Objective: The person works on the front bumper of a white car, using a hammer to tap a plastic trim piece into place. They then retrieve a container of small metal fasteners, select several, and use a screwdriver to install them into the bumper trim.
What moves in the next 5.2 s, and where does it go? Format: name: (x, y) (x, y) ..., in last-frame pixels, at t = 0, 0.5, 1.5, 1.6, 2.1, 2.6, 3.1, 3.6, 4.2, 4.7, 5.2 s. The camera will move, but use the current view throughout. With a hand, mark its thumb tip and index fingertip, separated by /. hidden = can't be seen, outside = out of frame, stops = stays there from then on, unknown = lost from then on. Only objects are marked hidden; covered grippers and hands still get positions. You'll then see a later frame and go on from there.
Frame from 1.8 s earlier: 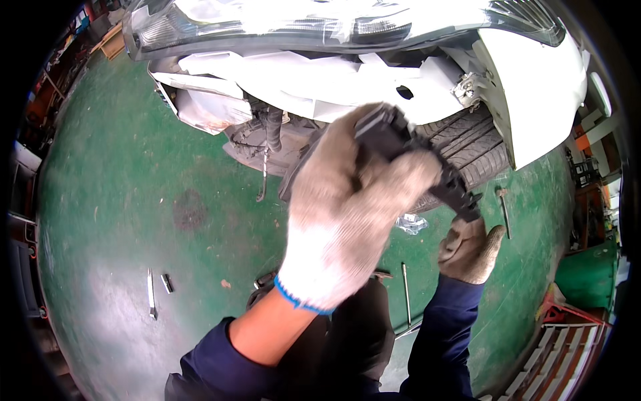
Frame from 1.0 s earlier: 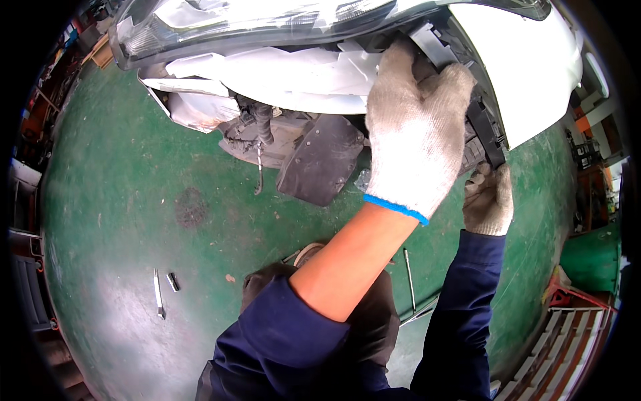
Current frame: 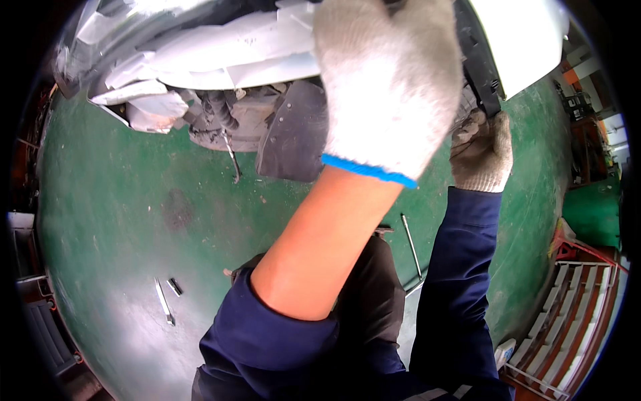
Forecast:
black plastic bumper bracket: (475, 50) (473, 43) (431, 36) (435, 36) (458, 26) (458, 26) (446, 17) (456, 18) (463, 15) (457, 45) (469, 36)
left hand: (439, 2)/outside outside outside outside outside outside/(417, 2) (429, 1)/(411, 8) (445, 4)/(423, 4) (445, 10)/outside (440, 7)/(429, 9) (444, 6)/outside
right hand: (503, 119)/(491, 107) (490, 97)/(480, 84) (486, 108)/(475, 92) (491, 104)/(482, 89) (494, 103)/(483, 88) (495, 99)/(477, 78) (498, 96)/(472, 70) (498, 102)/(490, 93) (501, 103)/(481, 80) (499, 105)/(483, 88) (501, 104)/(488, 88)

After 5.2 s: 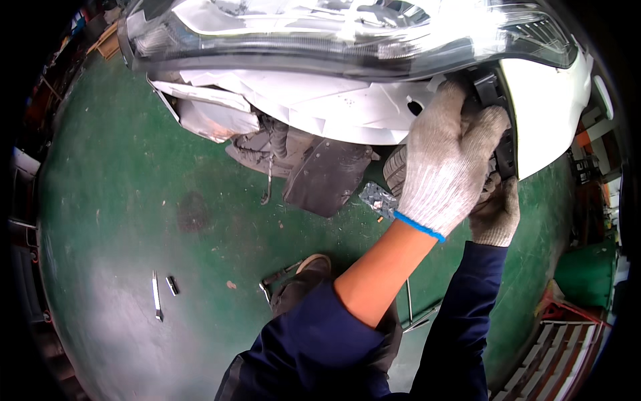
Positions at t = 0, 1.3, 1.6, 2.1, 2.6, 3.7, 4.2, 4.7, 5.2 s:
black plastic bumper bracket: (503, 125) (502, 125) (503, 127) (474, 111) (482, 119) (485, 124) (479, 121) (493, 131) (484, 129)
left hand: (497, 115)/(485, 101) (501, 114)/(485, 101) (510, 102)/(503, 101) (482, 93)/(462, 89) (524, 94)/(492, 86) (479, 93)/(467, 81) (491, 100)/(481, 97) (489, 106)/(482, 102) (490, 114)/(474, 110)
right hand: (513, 180)/(506, 164) (515, 180)/(505, 159) (514, 181)/(504, 160) (503, 178)/(496, 165) (508, 177)/(501, 163) (498, 177)/(499, 185) (503, 180)/(501, 173) (509, 181)/(503, 165) (510, 181)/(506, 162)

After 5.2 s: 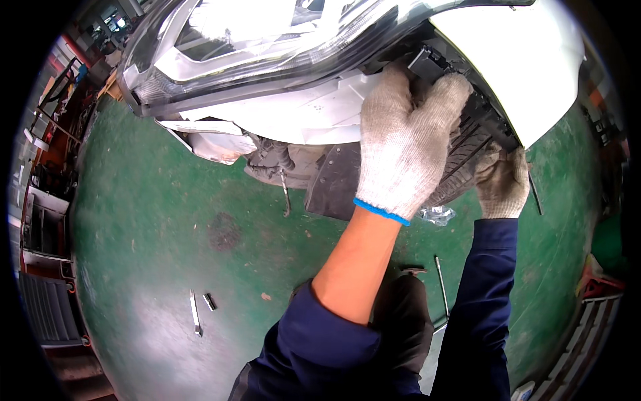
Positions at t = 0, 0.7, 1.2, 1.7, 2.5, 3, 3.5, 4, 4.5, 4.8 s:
black plastic bumper bracket: (475, 102) (478, 89) (478, 97) (477, 90) (487, 75) (492, 89) (488, 94) (449, 96) (389, 216) (383, 234)
left hand: (461, 82)/(448, 83) (457, 84)/(451, 77) (455, 87)/(455, 101) (456, 87)/(465, 113) (458, 84)/(448, 102) (461, 87)/(451, 110) (466, 85)/(455, 103) (447, 115)/(437, 124) (370, 158)/(402, 115) (370, 197)/(404, 137)
right hand: (521, 153)/(514, 134) (520, 149)/(511, 128) (520, 150)/(509, 130) (521, 152)/(510, 128) (522, 147)/(503, 117) (526, 148)/(503, 115) (519, 144)/(506, 120) (474, 165)/(458, 139) (416, 309)/(428, 308) (407, 297)/(414, 296)

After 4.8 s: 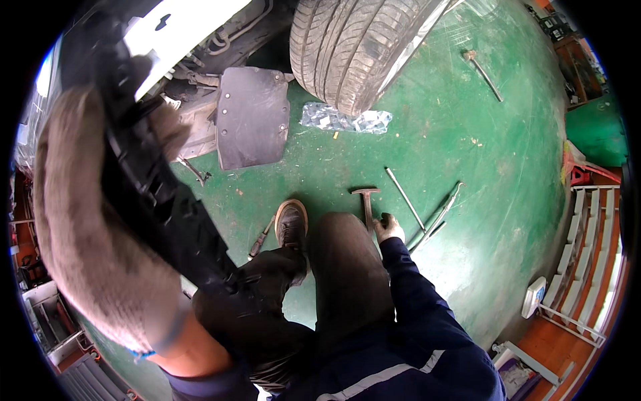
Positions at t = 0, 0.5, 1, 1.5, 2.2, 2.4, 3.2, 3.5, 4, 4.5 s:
black plastic bumper bracket: (155, 185) (81, 255) (132, 244) (147, 249) (123, 207) (120, 208) (101, 211) (94, 211) stops
metal hammer: (369, 215) (365, 206) (387, 46) (404, 45) (389, 44) (397, 48) outside outside outside outside
left hand: (120, 150)/(90, 67) (69, 262)/(97, 194) (91, 247)/(118, 196) (90, 241)/(125, 197) (91, 235)/(126, 176) (95, 230)/(124, 180) (80, 233)/(114, 178) (77, 235)/(106, 180) (76, 234)/(104, 180) (71, 236)/(106, 174)
right hand: (373, 220)/(382, 217) (375, 221)/(379, 217) (420, 86)/(421, 59) (432, 81)/(432, 53) (435, 94)/(435, 73) (429, 84)/(435, 59) (338, 2)/outside outside (321, 19)/outside (343, 15)/outside

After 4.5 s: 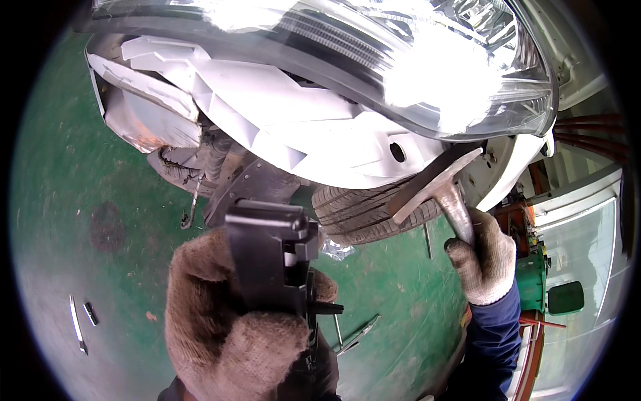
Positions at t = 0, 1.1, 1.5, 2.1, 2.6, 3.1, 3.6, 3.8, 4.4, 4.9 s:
black plastic bumper bracket: (280, 291) (264, 295) (269, 291) (255, 290) (273, 290) (379, 283) (381, 270) (301, 265) (190, 278) (190, 278)
metal hammer: (455, 213) (468, 205) (467, 206) (463, 200) (429, 243) (447, 214) (448, 211) (437, 218) (436, 211) (411, 216)
left hand: (282, 334)/(246, 222) (255, 343)/(215, 220) (264, 340)/(227, 217) (246, 338)/(222, 221) (286, 327)/(244, 213) (400, 319)/(379, 223) (404, 302)/(386, 220) (310, 288)/(294, 234) (267, 276)/(257, 246) (355, 341)/(341, 319)
right hand: (451, 242)/(463, 210) (460, 235)/(477, 202) (461, 237)/(471, 205) (457, 231)/(471, 200) (418, 271)/(426, 252) (438, 259)/(427, 217) (442, 222)/(433, 187) (432, 217)/(428, 182) (426, 215)/(430, 181) (427, 198)/(412, 169)

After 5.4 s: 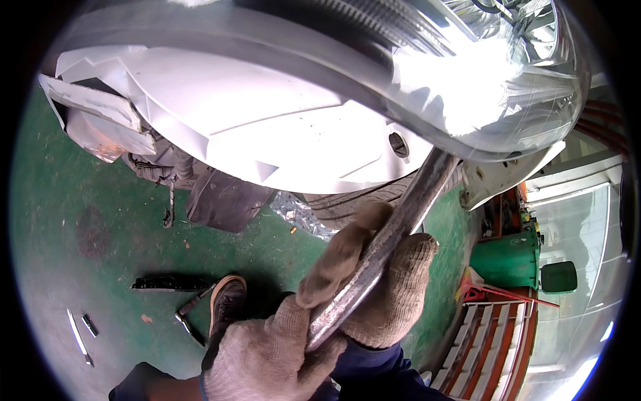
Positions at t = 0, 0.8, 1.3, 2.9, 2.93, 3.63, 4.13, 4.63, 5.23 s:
black plastic bumper bracket: (175, 283) (175, 283) (175, 283) (178, 279) (167, 284) (402, 260) (441, 188) (471, 182) (491, 280)
metal hammer: (401, 226) (384, 215) (391, 220) (321, 309) (314, 308) (342, 343) stops
left hand: (335, 355)/(315, 290) (288, 329)/(298, 267) (367, 388)/(352, 304) (158, 268)/(145, 271) (151, 271)/(137, 273) (440, 268)/(377, 154) (471, 183)/(457, 153) (488, 180)/(469, 129) (442, 281)/(443, 212)
right hand: (423, 245)/(366, 200) (339, 219)/(330, 186) (371, 271)/(333, 233) (319, 327)/(325, 322) (316, 326)/(321, 320) (398, 284)/(395, 251) (426, 214)/(446, 203) (462, 227)/(456, 204) (473, 277)/(490, 247)

